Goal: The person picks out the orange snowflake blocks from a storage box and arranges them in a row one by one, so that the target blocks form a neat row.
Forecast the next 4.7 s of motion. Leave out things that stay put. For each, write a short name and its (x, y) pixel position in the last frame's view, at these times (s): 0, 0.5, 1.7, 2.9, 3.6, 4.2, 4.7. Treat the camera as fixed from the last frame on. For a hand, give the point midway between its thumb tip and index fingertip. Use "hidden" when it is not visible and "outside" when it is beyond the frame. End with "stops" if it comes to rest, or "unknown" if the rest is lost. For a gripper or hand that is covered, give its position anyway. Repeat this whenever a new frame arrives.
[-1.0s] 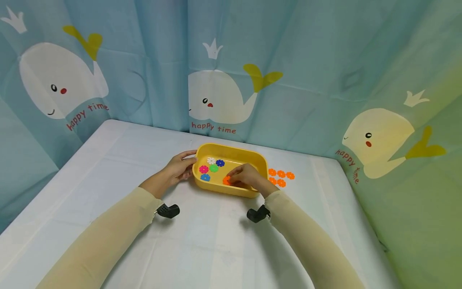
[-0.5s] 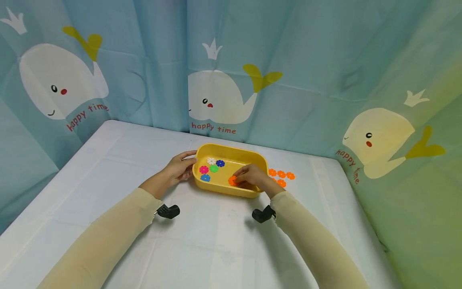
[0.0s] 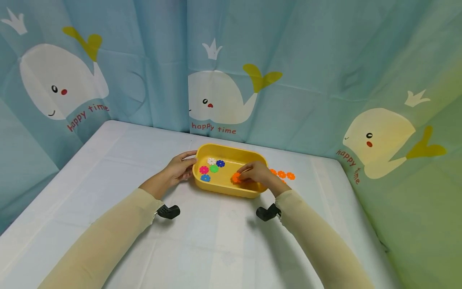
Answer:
orange snowflake block: (236, 177) (245, 173) (267, 169) (291, 178) (292, 184) stops
right hand: (247, 175) (256, 172) (279, 167) (302, 177) (304, 183) stops

